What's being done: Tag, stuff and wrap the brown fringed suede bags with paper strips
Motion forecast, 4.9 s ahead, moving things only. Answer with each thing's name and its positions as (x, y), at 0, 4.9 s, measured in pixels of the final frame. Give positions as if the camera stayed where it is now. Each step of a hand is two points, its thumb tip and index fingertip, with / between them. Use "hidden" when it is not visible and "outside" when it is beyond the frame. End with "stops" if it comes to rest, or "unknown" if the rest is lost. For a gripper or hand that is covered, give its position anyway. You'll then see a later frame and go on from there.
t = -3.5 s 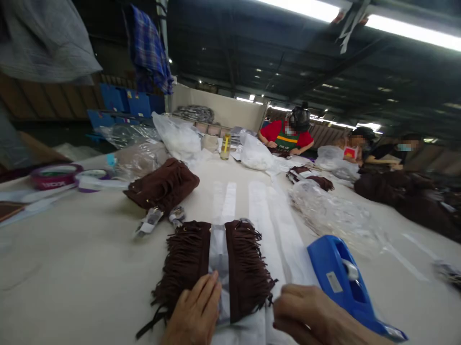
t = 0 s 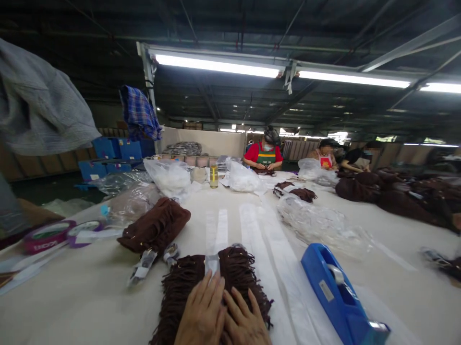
left hand: (218, 309)/(220, 284) (269, 257)/(265, 279)
right hand: (215, 328)/(216, 310) (275, 257)/(266, 255)

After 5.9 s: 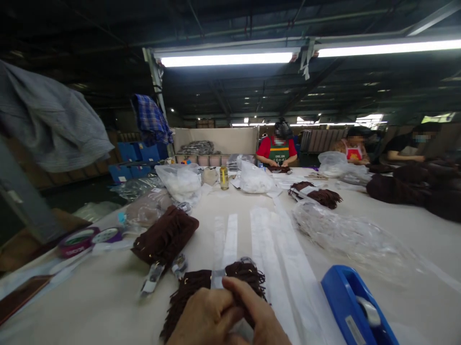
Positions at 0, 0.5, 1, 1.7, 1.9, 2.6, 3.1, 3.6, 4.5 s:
thin white tag string: hidden hidden (210, 281) (190, 278) (188, 279) (186, 278) (187, 278) (189, 279) (192, 272)

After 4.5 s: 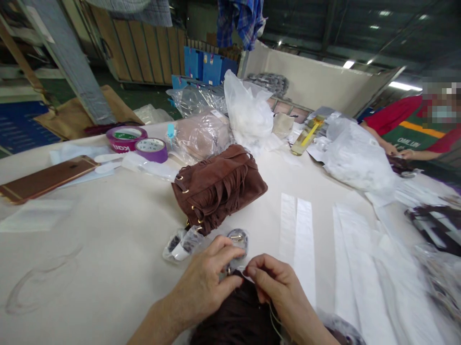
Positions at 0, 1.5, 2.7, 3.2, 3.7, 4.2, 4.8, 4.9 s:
thin white tag string: (246, 275) (252, 271) (234, 270) (234, 270) (234, 270) (234, 268) (238, 269) (238, 269)
left hand: (234, 274)/(246, 256) (217, 273)/(236, 276) (221, 255)/(234, 262) (220, 256)/(235, 262) (221, 256)/(234, 262) (221, 257)/(235, 262) (231, 275)/(237, 271) (233, 273)/(237, 275)
right hand: (248, 267)/(247, 280) (256, 260)/(251, 274) (243, 272)/(239, 281) (241, 269)/(239, 280) (245, 271)/(243, 281) (240, 265)/(240, 276) (242, 270)/(241, 279) (243, 269)/(241, 280)

